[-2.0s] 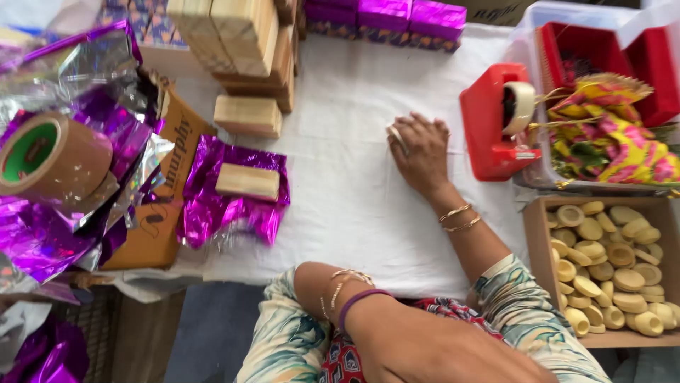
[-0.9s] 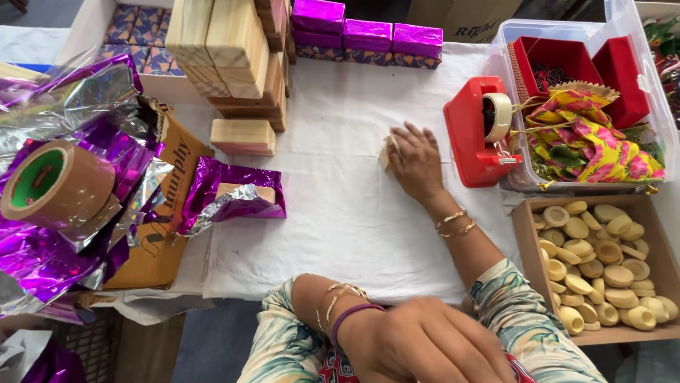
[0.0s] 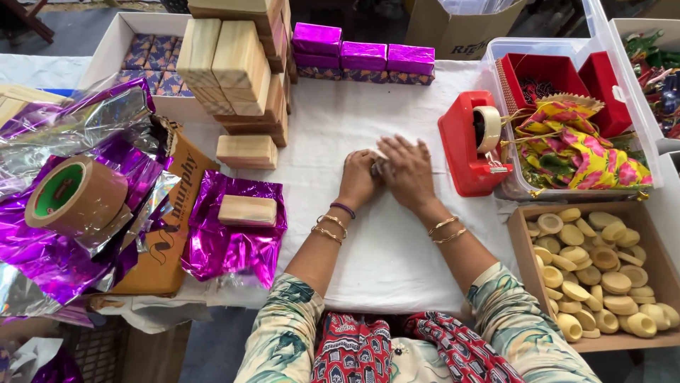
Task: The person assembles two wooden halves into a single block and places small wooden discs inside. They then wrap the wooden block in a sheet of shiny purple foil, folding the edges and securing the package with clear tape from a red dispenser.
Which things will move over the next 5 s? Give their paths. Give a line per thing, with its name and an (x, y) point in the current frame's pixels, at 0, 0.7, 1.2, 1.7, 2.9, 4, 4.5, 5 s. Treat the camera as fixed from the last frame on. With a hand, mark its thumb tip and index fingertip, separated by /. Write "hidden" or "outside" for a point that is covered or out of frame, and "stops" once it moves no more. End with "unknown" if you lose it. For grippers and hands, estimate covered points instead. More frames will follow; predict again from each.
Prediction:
wooden box base with two round holes: (378, 168) (396, 163) (395, 163) (396, 162) (400, 163) (389, 166) (395, 167) (402, 170)
small off-white wiping cloth: (382, 162) (412, 141) (409, 141) (411, 140) (423, 142) (402, 141) (412, 145) (416, 139)
left hand: (385, 170)/(382, 162) (400, 177)/(387, 154) (400, 177)/(388, 159) (400, 177)/(388, 157) (399, 179)/(390, 148) (396, 184)/(385, 131) (400, 185)/(388, 128) (403, 186)/(398, 156)
right hand: (383, 160)/(379, 142) (415, 139)/(416, 127) (408, 140)/(410, 133) (414, 139)/(412, 129) (421, 127)/(426, 132) (405, 143)/(407, 124) (414, 137)/(411, 133) (414, 135)/(413, 132)

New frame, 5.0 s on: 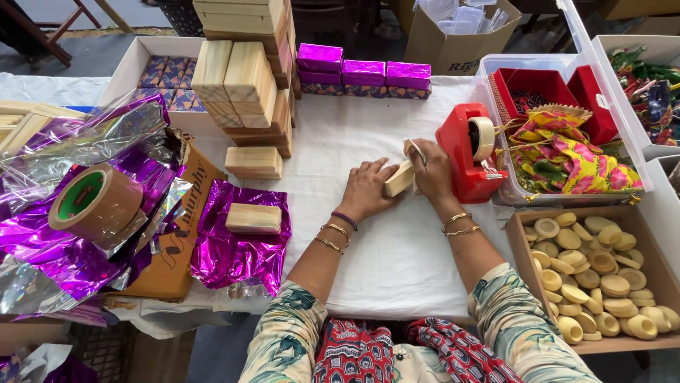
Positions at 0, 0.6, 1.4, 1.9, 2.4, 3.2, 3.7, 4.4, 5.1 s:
wooden box base with two round holes: (399, 181) (395, 181) (392, 183) (394, 182) (393, 180) (397, 179) (405, 173) (370, 150) (392, 175)
flat wooden box lid: (396, 177) (392, 178) (390, 180) (392, 178) (391, 177) (395, 175) (406, 167) (374, 148) (396, 175)
small off-white wiping cloth: (412, 151) (401, 152) (397, 153) (399, 153) (395, 154) (401, 154) (427, 152) (370, 172) (399, 160)
left hand: (402, 196)/(396, 167) (400, 193)/(396, 167) (400, 194)/(395, 168) (399, 194)/(396, 167) (399, 190)/(396, 164) (395, 192)/(394, 166) (414, 181)/(393, 155) (360, 148)/(377, 137) (388, 160)/(394, 147)
right hand: (410, 147)/(409, 144) (403, 156)/(400, 143) (401, 153)/(393, 148) (408, 150)/(402, 141) (401, 150)/(398, 140) (410, 146)/(404, 152) (438, 135)/(429, 156) (377, 174)/(380, 165) (399, 160)/(401, 133)

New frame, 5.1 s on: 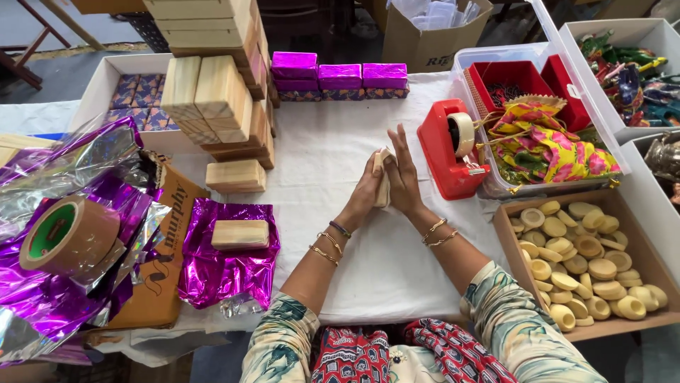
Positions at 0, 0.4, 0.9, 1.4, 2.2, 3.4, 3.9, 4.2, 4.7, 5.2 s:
wooden box base with two round holes: (379, 177) (388, 183) (384, 188) (372, 160) (382, 170) (368, 164) (424, 210) (370, 171) stops
flat wooden box lid: (384, 177) (391, 184) (387, 188) (380, 159) (387, 170) (374, 162) (430, 212) (380, 171) stops
small off-white wiping cloth: (386, 162) (393, 198) (392, 212) (376, 214) (368, 155) (375, 215) (453, 168) (497, 184) (524, 204) (536, 208)
left hand: (375, 162)/(381, 149) (384, 166)/(391, 152) (375, 164)/(390, 154) (373, 154)/(358, 128) (383, 172)/(375, 148) (373, 171)/(358, 144) (435, 232)/(436, 183) (386, 175)/(374, 143) (392, 173)/(376, 144) (378, 164)/(375, 143)
right hand: (385, 161)/(386, 134) (384, 165)/(378, 144) (380, 166)/(370, 152) (398, 163)/(369, 160) (391, 153)/(378, 143) (387, 178)/(385, 161) (478, 147)/(469, 146) (515, 189)/(514, 183) (547, 207)/(535, 201) (519, 216)/(524, 205)

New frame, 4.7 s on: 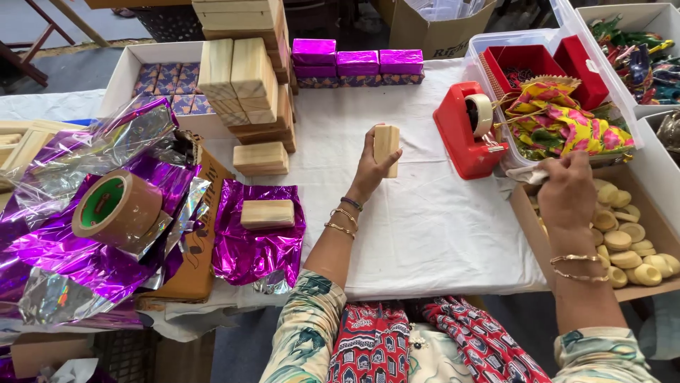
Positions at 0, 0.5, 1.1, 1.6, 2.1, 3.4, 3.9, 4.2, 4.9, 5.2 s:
wooden box base with two round holes: (385, 150) (385, 147) (388, 150) (385, 158) (402, 177) (400, 171) (400, 171) (401, 173) (391, 176) (401, 179)
flat wooden box lid: (393, 150) (392, 148) (392, 150) (402, 150) (420, 155) (440, 159) (440, 159) (440, 159) (440, 159) (434, 163)
small off-white wiping cloth: (530, 176) (536, 179) (544, 184) stops
small round wooden disc: hidden hidden hidden hidden hidden hidden hidden (561, 213) (391, 171) (387, 172)
left hand: (401, 150)/(384, 124) (388, 142)/(382, 124) (390, 144)/(384, 123) (387, 145)/(389, 134) (393, 151)/(393, 153) (396, 185)/(396, 160) (397, 185)/(396, 160) (396, 186)/(395, 160) (399, 188)/(399, 162) (398, 176)/(401, 167)
right hand: (553, 175)/(541, 171) (526, 184)/(530, 175) (388, 167)/(383, 151) (393, 167)/(406, 127) (429, 153)/(421, 143) (574, 225)/(574, 210) (567, 218)/(576, 203) (569, 227)/(569, 210) (396, 177)/(402, 173) (411, 165)/(411, 158)

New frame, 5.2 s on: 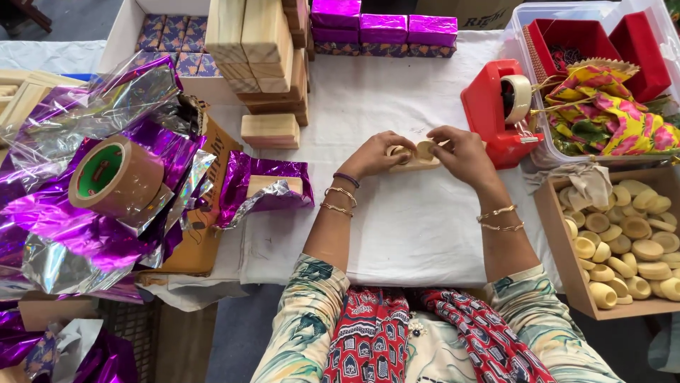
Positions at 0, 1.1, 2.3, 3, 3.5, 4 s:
wooden box base with two round holes: (414, 162) (405, 159) (395, 165) stops
flat wooden box lid: (453, 148) (426, 165) (394, 160) stops
brown packing tape roll: (116, 177) (116, 177) (126, 167) (108, 151) (116, 153) (133, 155)
purple and silver foil sheet: hidden hidden hidden (167, 144) (156, 141) (161, 112)
left hand: (411, 158)/(416, 148) (402, 177)/(403, 146) (173, 185)/(99, 155) (121, 173)/(96, 173) (129, 172)/(97, 171) (171, 173)/(114, 165)
right hand: (427, 148)/(428, 140) (437, 165)/(441, 158) (393, 167)/(398, 149) (195, 148)/(192, 148) (182, 144)/(182, 140) (171, 91)/(173, 90)

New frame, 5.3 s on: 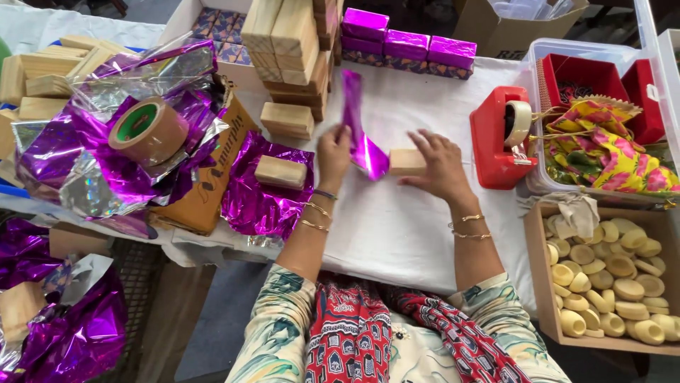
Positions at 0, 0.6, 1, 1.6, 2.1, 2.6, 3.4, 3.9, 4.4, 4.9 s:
wooden box base with two round holes: (410, 164) (478, 115) (421, 135) (405, 150) (404, 141) (412, 147) (412, 147) (417, 146) stops
flat wooden box lid: (410, 159) (485, 113) (421, 130) (407, 144) (405, 136) (411, 142) (412, 143) (418, 142) stops
purple and silver foil sheet: (361, 133) (397, 135) (408, 153) (411, 147) (413, 133) (408, 138) stops
left hand: (349, 128)/(354, 130) (416, 136)/(410, 131) (386, 137)/(381, 116) (370, 156)/(379, 151) (378, 151)/(376, 124) (402, 169)/(400, 146) (398, 149)/(387, 148) (412, 151)/(406, 137) (408, 147)/(401, 143) (409, 150)/(402, 145)
right hand: (399, 181)/(411, 133) (483, 118)/(464, 121) (410, 154)/(428, 130) (404, 183)/(413, 135) (410, 160)/(415, 151) (423, 157)/(425, 152) (425, 148)/(437, 146) (426, 147)/(438, 146) (504, 125)/(502, 126) (546, 149)/(553, 150)

